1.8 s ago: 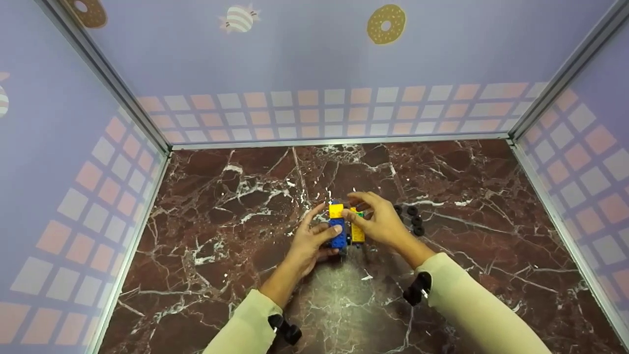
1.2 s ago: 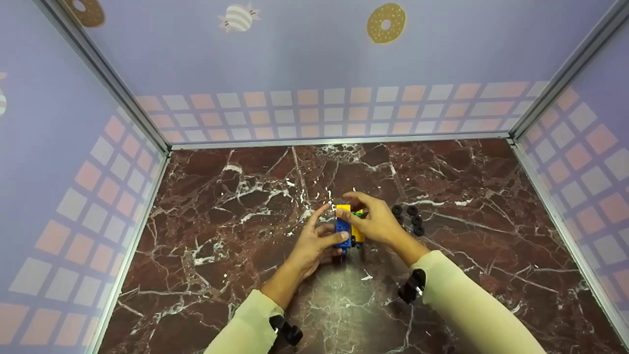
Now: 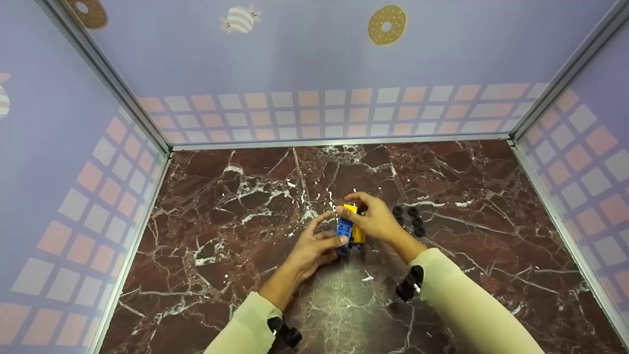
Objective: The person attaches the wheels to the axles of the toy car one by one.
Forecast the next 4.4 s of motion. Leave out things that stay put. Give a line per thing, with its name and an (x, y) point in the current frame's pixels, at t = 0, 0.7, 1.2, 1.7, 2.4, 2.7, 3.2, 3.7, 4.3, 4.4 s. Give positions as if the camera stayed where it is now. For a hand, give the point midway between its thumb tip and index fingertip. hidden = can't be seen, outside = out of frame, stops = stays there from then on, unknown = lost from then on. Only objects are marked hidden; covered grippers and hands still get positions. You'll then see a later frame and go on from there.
blue and yellow toy car: (346, 227) (344, 225) (341, 228) stops
left hand: (335, 221) (323, 216) (316, 209) (320, 202) (322, 199) (325, 199) (329, 200) (334, 206) stops
right hand: (337, 201) (343, 203) (343, 221) (341, 228) (335, 233) (333, 234) (332, 236) (334, 234) stops

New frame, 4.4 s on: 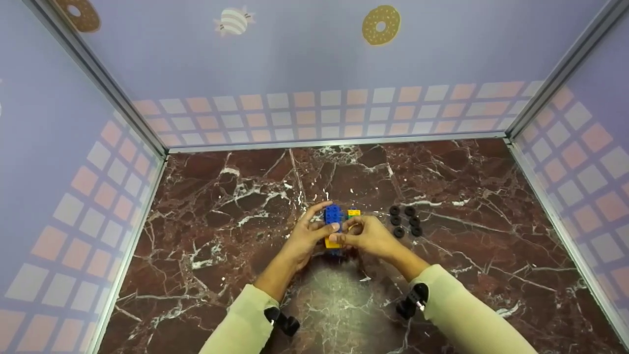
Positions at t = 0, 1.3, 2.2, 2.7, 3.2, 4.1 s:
left hand: (330, 210) (329, 214) (323, 210) (322, 210) stops
right hand: (334, 232) (334, 232) (348, 224) (369, 221) (386, 223) (393, 229)

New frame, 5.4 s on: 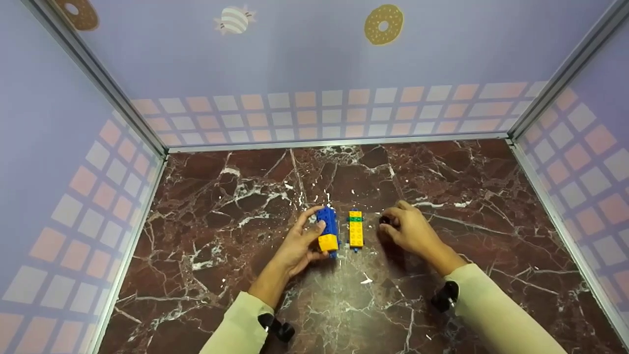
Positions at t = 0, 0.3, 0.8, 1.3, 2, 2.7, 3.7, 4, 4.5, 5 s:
black toy wheel: (384, 220) (378, 218) (369, 217) (358, 215) (349, 217) (344, 219) stops
right hand: (378, 218) (373, 215) (363, 213) (351, 213) (342, 215) stops

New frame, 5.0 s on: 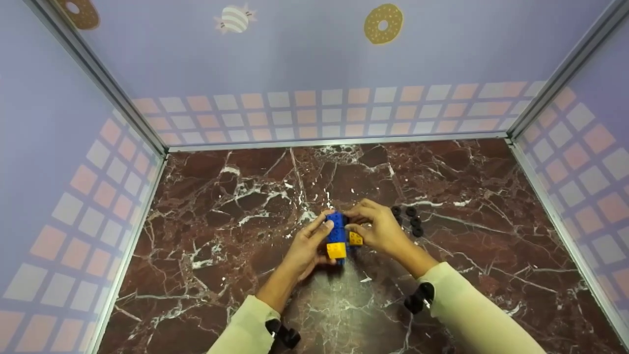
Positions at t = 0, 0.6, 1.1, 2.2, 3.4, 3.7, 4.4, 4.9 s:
right hand: (341, 217) (342, 218) (340, 219) (341, 216) (383, 216) (394, 217) (409, 228) (410, 228)

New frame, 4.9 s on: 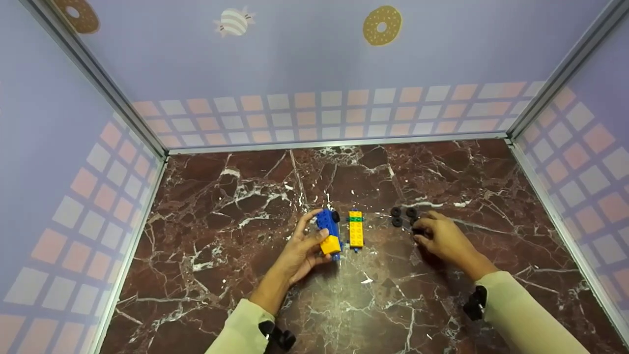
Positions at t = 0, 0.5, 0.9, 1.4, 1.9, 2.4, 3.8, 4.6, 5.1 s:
black toy wheel: (417, 232) (416, 232) (409, 229) (397, 228) (382, 227) (367, 232) (349, 241) stops
left hand: (321, 217) (324, 222) (325, 221) (326, 224) (325, 224) (326, 223) (327, 222) stops
right hand: (410, 229) (408, 229) (402, 227) (390, 225) (375, 224) (361, 230) (343, 238) stops

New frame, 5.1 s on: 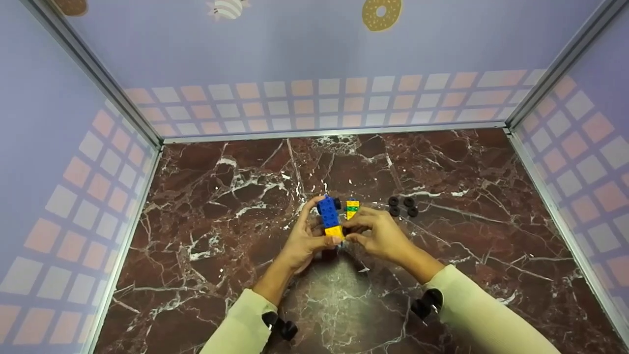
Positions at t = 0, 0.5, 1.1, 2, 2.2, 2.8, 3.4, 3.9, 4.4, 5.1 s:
black toy wheel: (346, 231) (345, 232) (345, 233) (333, 232) (333, 233) (331, 231) (330, 231) (330, 232) hidden hidden
left hand: (328, 215) (327, 215) (328, 213) (324, 212) (323, 213) (320, 209) (318, 209) (320, 201) (337, 200) (359, 207)
right hand: (340, 228) (340, 230) (341, 229) (355, 226) (356, 226) (359, 225) (361, 225) (364, 224) (372, 221) (378, 220)

